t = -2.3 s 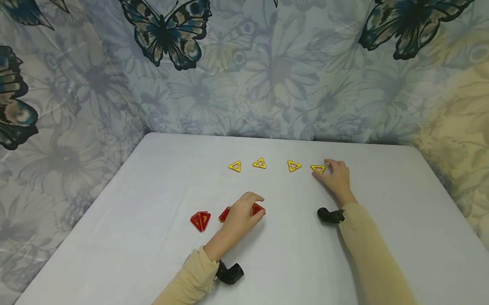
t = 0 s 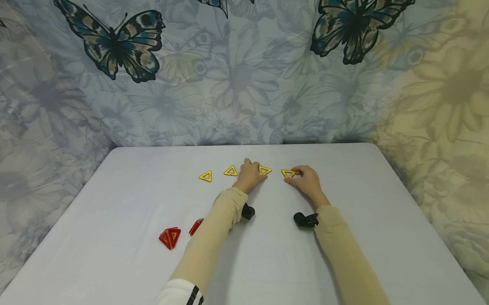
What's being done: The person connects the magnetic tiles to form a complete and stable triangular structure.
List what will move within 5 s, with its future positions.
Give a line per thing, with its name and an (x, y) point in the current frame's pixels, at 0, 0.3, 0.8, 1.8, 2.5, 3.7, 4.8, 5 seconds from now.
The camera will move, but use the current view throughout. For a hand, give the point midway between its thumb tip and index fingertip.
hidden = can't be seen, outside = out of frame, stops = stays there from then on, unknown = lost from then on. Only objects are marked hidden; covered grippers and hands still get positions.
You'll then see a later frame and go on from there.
yellow and red triangular tile: (289, 174) (289, 174) (288, 175) (291, 197) (293, 220) (293, 252) (290, 251) (289, 250)
yellow and red triangular tile: (264, 170) (267, 173) (266, 176) (264, 179) (263, 178) (269, 189) (274, 239) (274, 247)
left hand: (270, 172) (272, 175) (270, 178) (269, 183) (267, 183) (272, 193) (280, 239) (281, 246)
right hand: (296, 175) (297, 176) (296, 177) (298, 200) (300, 223) (298, 257) (296, 254) (294, 254)

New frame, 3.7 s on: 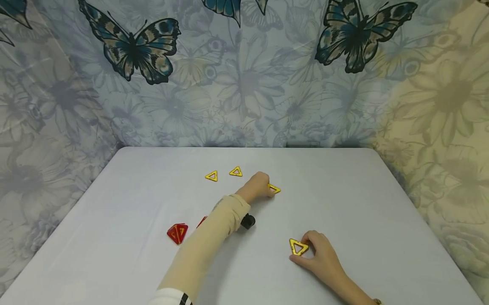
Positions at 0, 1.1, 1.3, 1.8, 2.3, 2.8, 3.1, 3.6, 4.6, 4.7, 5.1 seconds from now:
yellow and red triangular tile: (298, 247) (295, 247) (294, 246) (294, 246) (292, 245) (291, 248) (291, 247) (293, 248) (278, 256) (276, 256) (264, 256)
yellow and red triangular tile: (274, 189) (278, 237) (279, 245) (277, 247) (277, 247) (278, 249) (278, 246) (280, 247) (271, 251) (270, 253) (258, 253)
left hand: (276, 193) (285, 237) (285, 243) (284, 246) (284, 246) (286, 248) (286, 246) (286, 246) (278, 251) (277, 252) (266, 252)
right hand: (302, 253) (300, 250) (299, 250) (300, 250) (298, 250) (296, 252) (296, 251) (298, 252) (283, 260) (281, 260) (269, 260)

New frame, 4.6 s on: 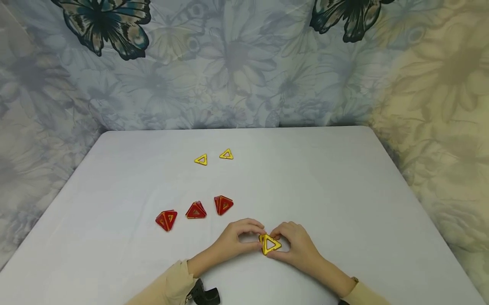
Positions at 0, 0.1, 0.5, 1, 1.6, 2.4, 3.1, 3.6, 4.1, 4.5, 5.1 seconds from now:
yellow and red triangular tile: (270, 245) (268, 246) (256, 246) (253, 246) (249, 244) (248, 244) (245, 245) stops
yellow and red triangular tile: (263, 241) (261, 243) (249, 244) (246, 244) (241, 243) (241, 244) (238, 246) stops
left hand: (270, 241) (269, 242) (257, 242) (254, 244) (249, 245) stops
right hand: (275, 249) (273, 249) (260, 249) (257, 249) (253, 248) (253, 249) (251, 233) (249, 182) (239, 164) (237, 155) (231, 154)

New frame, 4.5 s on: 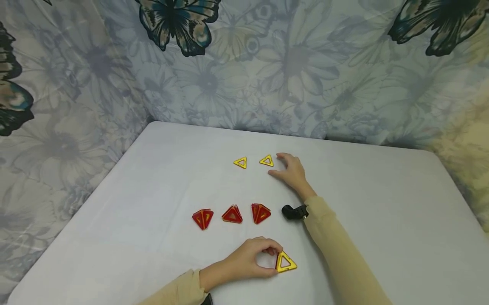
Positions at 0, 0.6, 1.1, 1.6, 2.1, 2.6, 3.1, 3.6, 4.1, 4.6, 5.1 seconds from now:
yellow and red triangular tile: (267, 161) (267, 161) (267, 162) (271, 163) (275, 174) (279, 187) (286, 206) (290, 225) (292, 239) (294, 247) (294, 248)
right hand: (280, 163) (274, 160) (275, 162) (278, 163) (283, 174) (286, 188) (293, 207) (297, 227) (299, 241) (302, 248) (302, 251)

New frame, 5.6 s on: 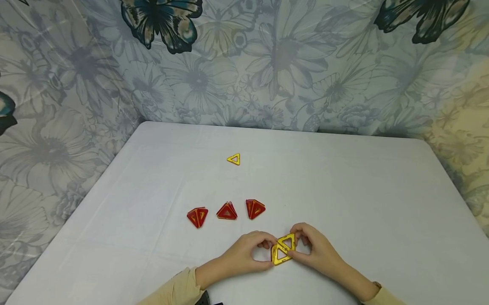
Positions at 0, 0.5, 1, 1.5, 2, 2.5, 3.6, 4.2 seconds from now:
yellow and red triangular tile: (280, 254) (280, 254) (282, 254) (282, 254) (283, 257) (289, 262) hidden hidden
yellow and red triangular tile: (273, 254) (272, 253) (275, 251) (276, 251) (277, 251) (282, 260) stops
yellow and red triangular tile: (288, 242) (287, 244) (287, 245) (286, 246) (285, 247) (283, 250) (280, 251) (278, 252)
right hand: (296, 245) (294, 248) (295, 251) (296, 255) (295, 256) (295, 255) (289, 248) (288, 250)

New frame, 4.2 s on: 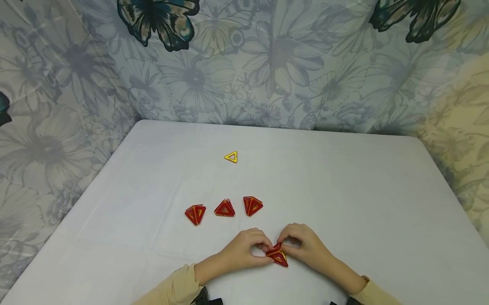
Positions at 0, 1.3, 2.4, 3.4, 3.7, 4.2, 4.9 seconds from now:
yellow and red triangular tile: (232, 157) (232, 157) (232, 157) (230, 159) (232, 159) (242, 165) (254, 176)
right hand: (285, 246) (276, 198) (252, 164) (239, 159) (241, 160) (251, 166) (263, 178)

